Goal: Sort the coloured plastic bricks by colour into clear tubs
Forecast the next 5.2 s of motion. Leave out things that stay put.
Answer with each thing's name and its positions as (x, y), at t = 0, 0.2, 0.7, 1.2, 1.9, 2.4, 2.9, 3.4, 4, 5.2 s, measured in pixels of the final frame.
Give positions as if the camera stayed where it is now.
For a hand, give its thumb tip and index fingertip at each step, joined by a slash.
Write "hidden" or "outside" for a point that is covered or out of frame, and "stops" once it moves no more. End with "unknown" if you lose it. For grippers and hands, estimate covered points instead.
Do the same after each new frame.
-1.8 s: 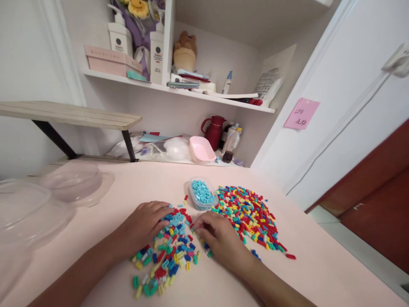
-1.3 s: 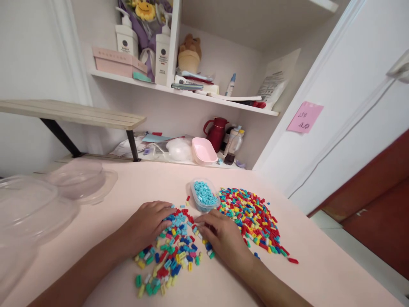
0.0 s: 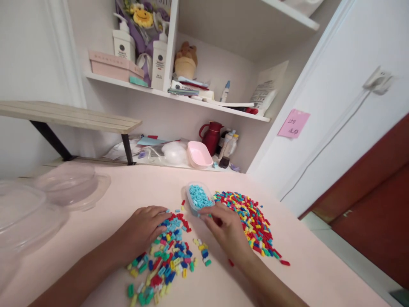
small light blue brick: (198, 213) (208, 196) hidden hidden hidden hidden hidden hidden hidden hidden
small light blue brick: hidden hidden hidden (183, 238) (207, 203) hidden hidden hidden hidden hidden
small light blue brick: hidden hidden hidden hidden hidden hidden (184, 239) (206, 196) hidden hidden
left hand: (165, 226)/(173, 217) (165, 225)/(174, 216) (166, 227)/(173, 217) (166, 228)/(173, 218) (165, 225)/(173, 216) (150, 195)/(158, 193) (128, 209)/(135, 208) (133, 213)/(139, 218) (130, 212)/(136, 218) (135, 214)/(141, 221)
right hand: (205, 216)/(198, 215) (213, 201)/(206, 195) (194, 235)/(182, 234) (188, 240)/(179, 241) (214, 207)/(205, 205) (189, 243)/(180, 242) (190, 243)/(185, 245) (209, 194)/(206, 197) (190, 232)/(180, 235) (180, 242)/(173, 245)

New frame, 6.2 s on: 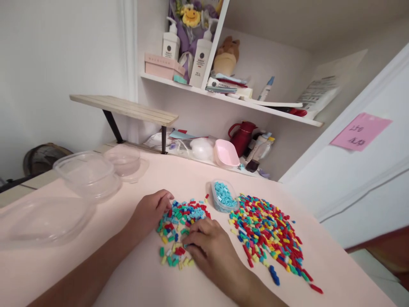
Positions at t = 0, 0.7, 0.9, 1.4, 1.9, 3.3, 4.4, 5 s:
smaller pile of mixed coloured bricks: (179, 232) (179, 232) (179, 232) (179, 232) (177, 232) (190, 235) (185, 234) (185, 234)
small light blue brick: (184, 245) (212, 212) hidden hidden hidden hidden hidden hidden
left hand: (169, 196)/(173, 203) (171, 198)/(175, 206) (173, 199)/(175, 209) (171, 200)/(176, 206) (173, 200)/(175, 211) (174, 224)/(192, 223) (163, 195)/(172, 201) (158, 193)/(166, 198)
right hand: (187, 248)/(180, 245) (214, 214)/(212, 213) (239, 195)/(235, 187) (189, 252)/(174, 241) (180, 255)/(171, 258) (217, 230)/(198, 229) (206, 228)/(201, 219) (230, 203)/(223, 195)

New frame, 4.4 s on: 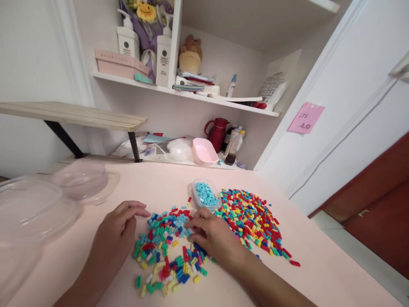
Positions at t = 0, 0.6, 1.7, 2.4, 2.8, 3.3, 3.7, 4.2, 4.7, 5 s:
small light blue brick: hidden hidden hidden hidden hidden hidden hidden (183, 233) (209, 204) (208, 200)
right hand: (191, 238)/(184, 229) (211, 205)/(204, 198) (200, 219)/(195, 215) (193, 230)/(186, 225) (197, 230)/(189, 229) (216, 198)/(209, 189) (186, 235)/(180, 230) (188, 235)/(185, 232) (211, 205)/(209, 206) (212, 204)/(206, 203)

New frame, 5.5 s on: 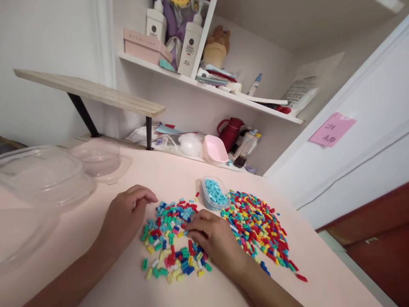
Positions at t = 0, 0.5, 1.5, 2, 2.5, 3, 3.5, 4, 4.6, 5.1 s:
small light blue brick: hidden hidden hidden hidden (191, 231) (214, 196) hidden hidden hidden hidden
small light blue brick: hidden hidden hidden hidden hidden hidden hidden (185, 231) (218, 197) hidden
left hand: (144, 200)/(155, 204) (145, 199)/(155, 204) (152, 207)/(164, 208) (155, 205)/(163, 207) stops
right hand: (190, 232)/(182, 232) (229, 193)/(224, 189) (186, 263)/(172, 246) (195, 230)/(184, 221) (197, 232)/(190, 233) (223, 204)/(214, 196) (190, 230)/(176, 232) (189, 230)/(183, 233) (225, 201)/(217, 196) (211, 237)/(201, 231)

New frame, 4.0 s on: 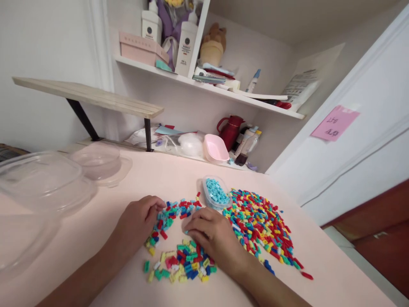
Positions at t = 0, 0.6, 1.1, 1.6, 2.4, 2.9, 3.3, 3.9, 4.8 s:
small light blue brick: (186, 231) (219, 197) hidden hidden hidden hidden hidden hidden hidden
small light blue brick: hidden hidden hidden hidden (211, 232) (220, 209) (222, 207) (234, 190) hidden
right hand: (190, 230)/(184, 233) (226, 200)/(218, 196) (213, 237)/(202, 231) (214, 238)/(205, 240) (215, 231)/(211, 238) (221, 207)/(220, 213) (223, 204)/(222, 209) (236, 189)/(232, 193) (218, 219)/(210, 218)

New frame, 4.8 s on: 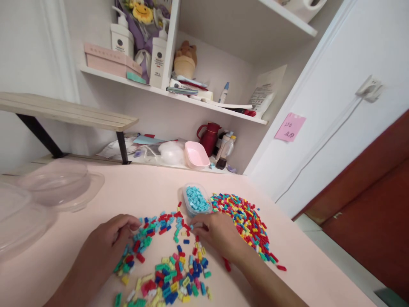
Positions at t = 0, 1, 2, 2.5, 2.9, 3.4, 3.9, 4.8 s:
left hand: (132, 225)/(138, 229) (133, 226)/(140, 228) (134, 225)/(140, 228) (133, 225)/(140, 229) (129, 223)/(138, 226) (122, 221)/(134, 224) (125, 221)/(134, 225) (125, 226)/(136, 228)
right hand: (199, 229)/(191, 229) (198, 251)/(188, 258) (210, 203)/(204, 199) (218, 210)/(201, 199) (215, 207)/(202, 194) (218, 208)/(203, 200) (191, 232)/(184, 229) (190, 236)/(179, 240)

